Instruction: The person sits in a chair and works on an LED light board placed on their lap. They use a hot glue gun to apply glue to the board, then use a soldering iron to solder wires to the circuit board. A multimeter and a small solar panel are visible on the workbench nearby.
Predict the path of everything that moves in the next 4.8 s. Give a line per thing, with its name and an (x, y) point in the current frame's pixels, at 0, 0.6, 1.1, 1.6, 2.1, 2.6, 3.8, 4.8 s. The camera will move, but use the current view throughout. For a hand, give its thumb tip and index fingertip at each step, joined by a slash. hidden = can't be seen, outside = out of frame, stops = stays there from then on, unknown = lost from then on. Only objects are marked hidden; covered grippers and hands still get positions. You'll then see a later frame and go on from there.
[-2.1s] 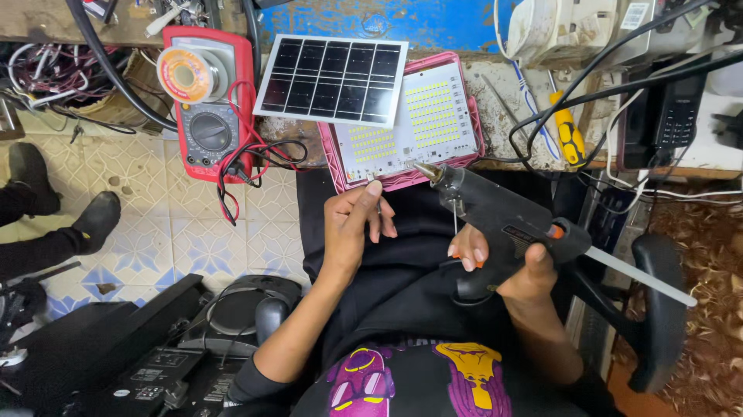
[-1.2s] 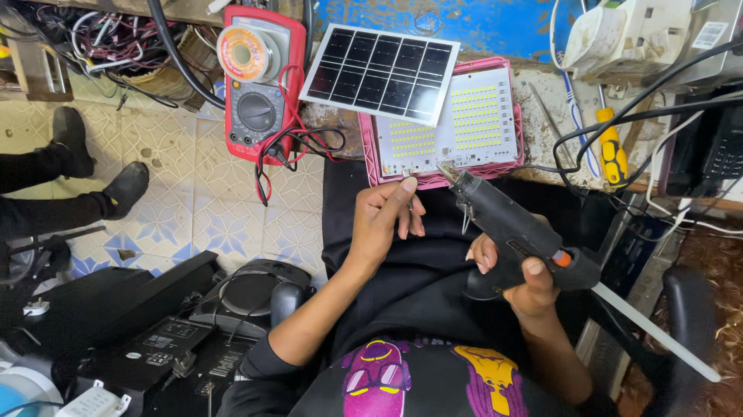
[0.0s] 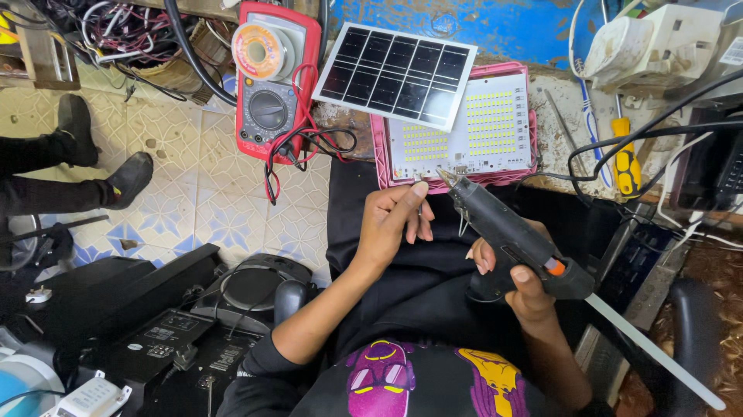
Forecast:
black hot glue gun: (511, 234) (512, 239) (502, 244) (507, 251) (511, 253) (504, 253) (513, 222) (514, 219)
right hand: (514, 273)/(490, 271) (516, 277)/(489, 276) (509, 279)/(493, 238) (509, 284)/(490, 241) (512, 288)/(491, 243) (504, 289)/(484, 241) (517, 257)/(483, 248) (517, 256)/(484, 245)

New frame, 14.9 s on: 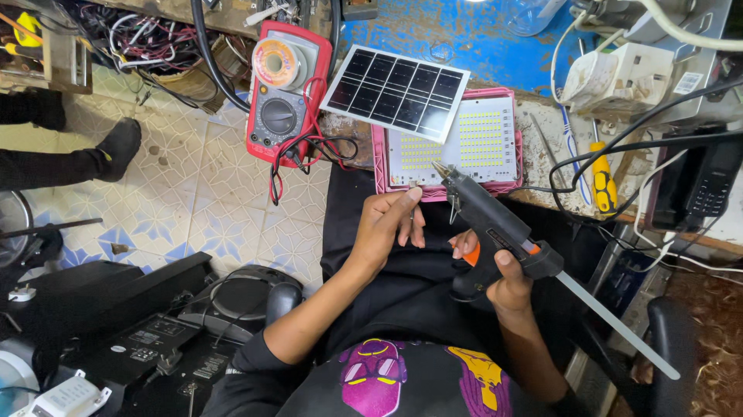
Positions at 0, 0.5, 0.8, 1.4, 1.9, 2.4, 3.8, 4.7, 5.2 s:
right hand: (501, 254)/(468, 250) (482, 253)/(472, 235) (485, 252)/(473, 234) (502, 255)/(468, 250) stops

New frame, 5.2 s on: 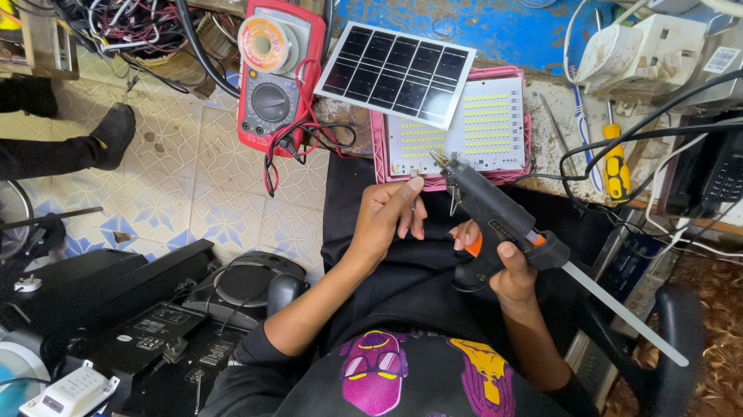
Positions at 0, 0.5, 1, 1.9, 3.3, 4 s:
black hot glue gun: (498, 212) (497, 212) (497, 212) (496, 212) (529, 223) (492, 140)
small dark metal-tipped tool: hidden hidden hidden hidden (417, 183) (404, 191)
left hand: (416, 183)/(427, 216) (416, 183)/(427, 216) (415, 184)/(427, 215) (417, 183)/(426, 215) (426, 193)/(431, 214) (412, 200)/(412, 225)
right hand: (504, 246)/(470, 242) (503, 245)/(470, 242) (503, 244)/(469, 240) (502, 246)/(467, 240) (504, 262)/(541, 198) (541, 176)/(508, 114)

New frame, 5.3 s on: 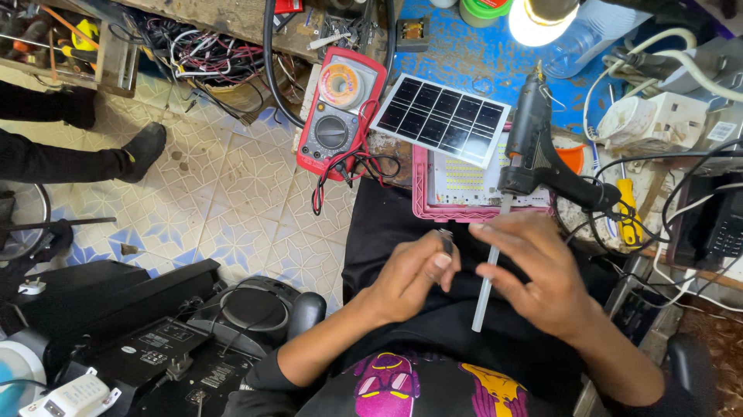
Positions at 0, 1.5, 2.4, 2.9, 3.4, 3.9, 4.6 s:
black hot glue gun: (532, 145) (526, 159) hidden hidden hidden hidden hidden
small dark metal-tipped tool: (447, 242) (412, 296) (453, 310) (434, 277) (424, 250) (437, 242) (471, 188)
left hand: (445, 252)/(456, 271) (412, 312)/(424, 322) (450, 322)/(451, 334) (434, 285)/(436, 301) (420, 259)/(433, 273) (438, 254)/(438, 258) (472, 202)/(455, 209)
right hand: (476, 270)/(475, 233) (556, 196)/(554, 148) unknown

